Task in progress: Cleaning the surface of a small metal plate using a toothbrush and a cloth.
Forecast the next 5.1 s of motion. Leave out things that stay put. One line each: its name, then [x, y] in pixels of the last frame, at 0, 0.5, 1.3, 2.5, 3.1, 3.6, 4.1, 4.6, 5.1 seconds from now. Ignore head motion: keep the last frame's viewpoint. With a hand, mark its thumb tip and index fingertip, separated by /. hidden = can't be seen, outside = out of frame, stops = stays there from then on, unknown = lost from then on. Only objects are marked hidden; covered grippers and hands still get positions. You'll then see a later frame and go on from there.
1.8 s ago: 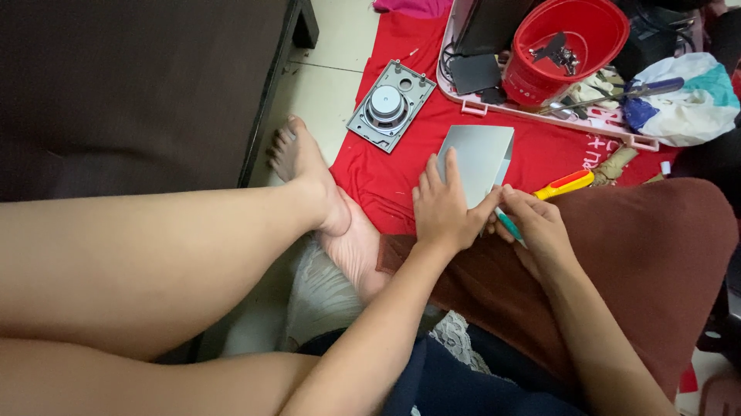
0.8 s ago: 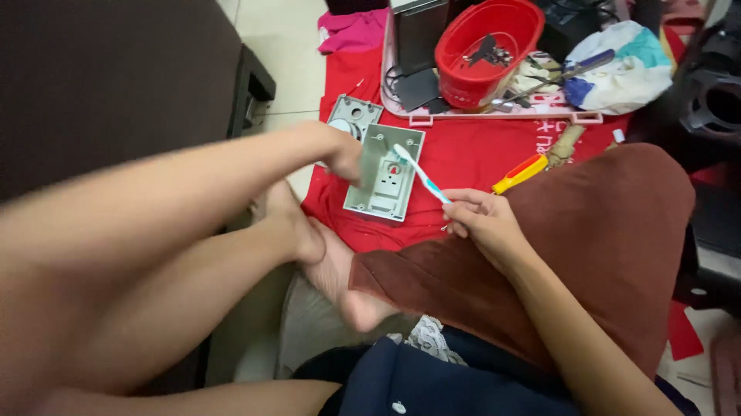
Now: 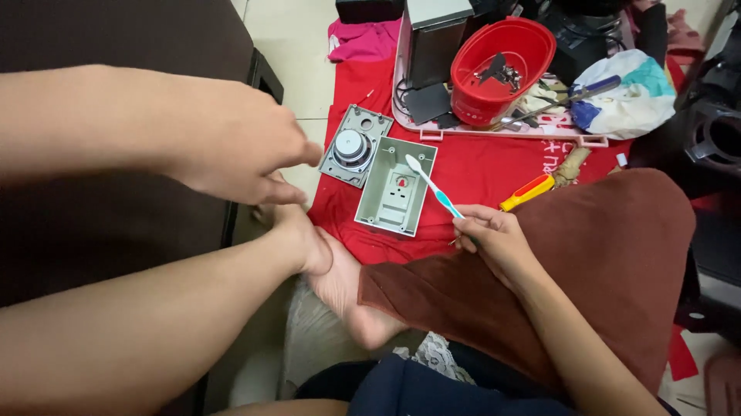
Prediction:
grey plastic speaker housing: [396, 186] [396, 186] [396, 186] [392, 188] [393, 188] [391, 190] [374, 185] [395, 195] [397, 195]
white and teal toothbrush: [439, 193] [435, 195] [442, 189] [430, 196] [434, 190] [436, 186] [427, 175] [440, 181] [428, 184]
left hand: [285, 196]/[275, 165] [283, 205]/[274, 167] [300, 217]/[290, 200] [365, 209]/[350, 199] [366, 206]/[352, 197] [363, 203]/[354, 193] [299, 200]/[310, 212] [368, 211]/[354, 214] [367, 210]/[356, 213]
right hand: [460, 224]/[448, 214] [458, 224]/[446, 214] [459, 215]/[461, 199] [448, 177]/[450, 179] [455, 172]/[454, 170] [453, 174]/[447, 166] [453, 174]/[448, 170] [453, 174]/[450, 169] [451, 165]/[440, 168]

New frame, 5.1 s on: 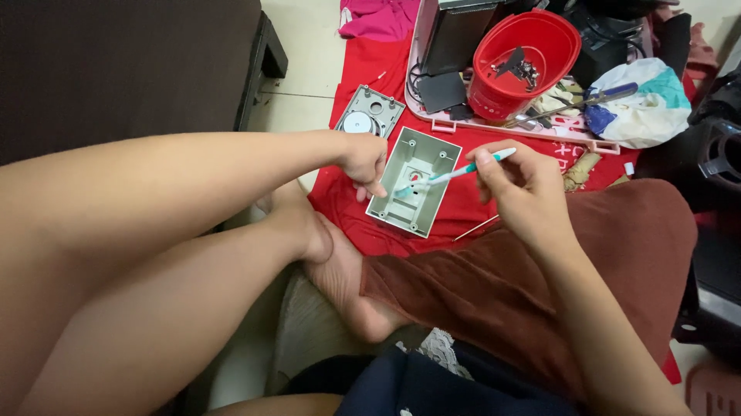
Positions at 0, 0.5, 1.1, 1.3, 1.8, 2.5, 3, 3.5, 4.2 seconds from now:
white and teal toothbrush: [455, 173] [463, 184] [455, 186] [468, 163] [460, 177] [467, 169] [462, 182] [459, 188] [465, 181]
right hand: [483, 156]/[470, 158] [479, 155]/[471, 165] [466, 159]/[454, 179] [479, 148]/[464, 165] [466, 155]/[455, 174] [479, 154]/[464, 169] [477, 163]/[464, 174] [472, 171]/[462, 181] [482, 162]/[470, 173]

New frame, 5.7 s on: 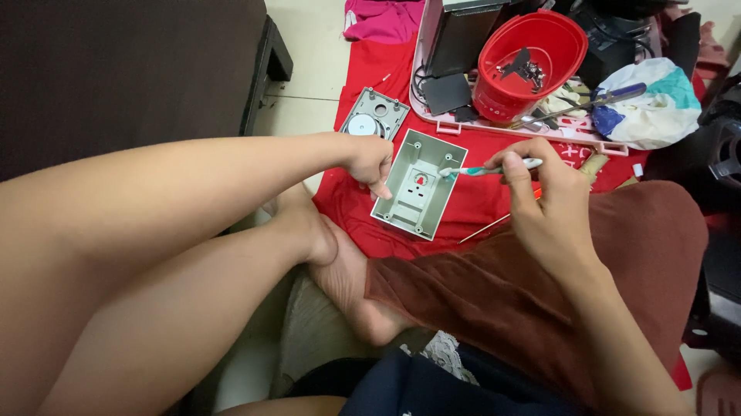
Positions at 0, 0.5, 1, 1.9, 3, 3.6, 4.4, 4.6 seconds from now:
grey plastic speaker housing: [419, 185] [416, 185] [435, 185] [435, 185] [435, 185] [435, 185] [447, 204] [447, 206]
white and teal toothbrush: [487, 170] [459, 189] [470, 199] [462, 203] [486, 186] [494, 217] [539, 198] [522, 216]
left hand: [385, 198]/[374, 198] [384, 198]/[370, 198] [301, 181]/[321, 206] [274, 153]/[299, 166] [312, 195]/[304, 171] [325, 122]/[327, 106] [522, 191]/[491, 149] [508, 198]/[496, 161]
right hand: [505, 158]/[498, 164] [467, 179]/[465, 183] [473, 187]/[468, 191] [468, 187]/[463, 197] [493, 169]/[483, 181] [512, 204]/[503, 210] [528, 196]/[530, 191] [505, 222]/[515, 213]

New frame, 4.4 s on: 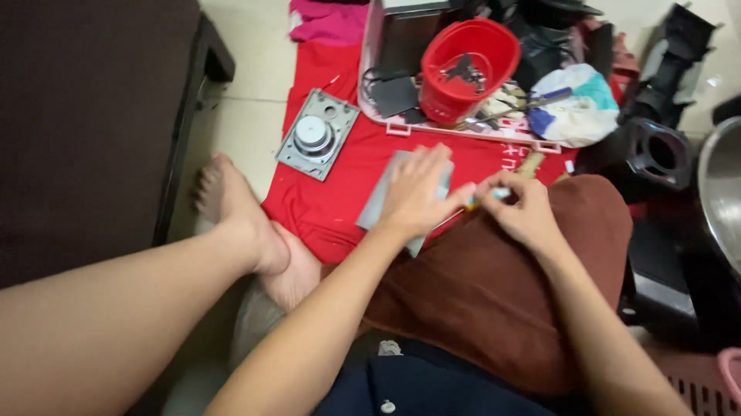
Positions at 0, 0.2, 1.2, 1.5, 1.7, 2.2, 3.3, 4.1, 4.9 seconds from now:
white and teal toothbrush: [487, 196] [473, 214] [464, 202] [459, 208] [457, 206] [451, 218] [462, 197] [462, 204] [461, 204]
left hand: [473, 190]/[446, 150] [461, 196]/[449, 161] [446, 178]/[444, 159] stops
right hand: [478, 194]/[480, 190] [458, 219]/[467, 210] [465, 212]/[466, 203] [464, 219]/[462, 213] [460, 218]/[461, 212] [462, 229]/[461, 223] [458, 195]/[469, 210] [455, 203]/[469, 215] [454, 204]/[467, 215]

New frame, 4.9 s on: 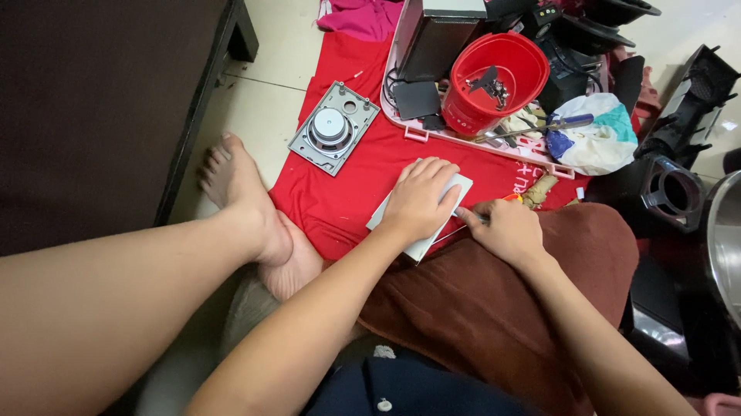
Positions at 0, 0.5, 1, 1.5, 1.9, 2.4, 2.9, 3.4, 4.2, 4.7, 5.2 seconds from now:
right hand: [464, 214]/[476, 227] [464, 215]/[476, 229] [464, 214]/[478, 230] [469, 213]/[479, 229] [462, 222]/[477, 237] [461, 223]/[479, 233] [457, 228]/[480, 236] [454, 231]/[477, 238] stops

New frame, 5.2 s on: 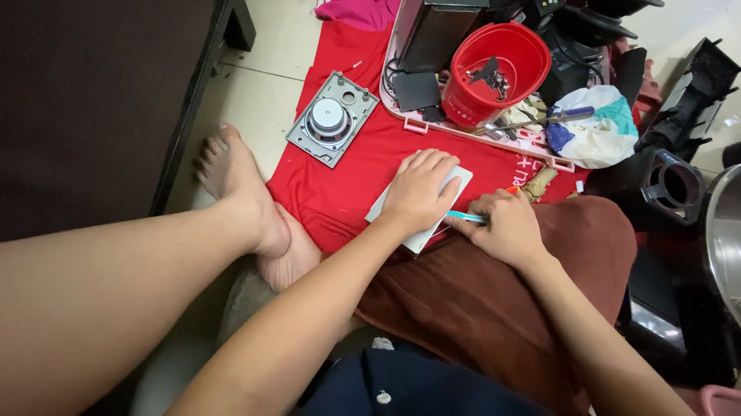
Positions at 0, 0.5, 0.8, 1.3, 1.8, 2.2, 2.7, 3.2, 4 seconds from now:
left hand: [459, 180]/[458, 161] [459, 179]/[458, 162] [460, 180]/[458, 162] [469, 188]/[455, 159] [456, 202]/[452, 157] [443, 195]/[437, 147] [443, 194]/[436, 146] [441, 191]/[434, 145] [442, 198]/[437, 150]

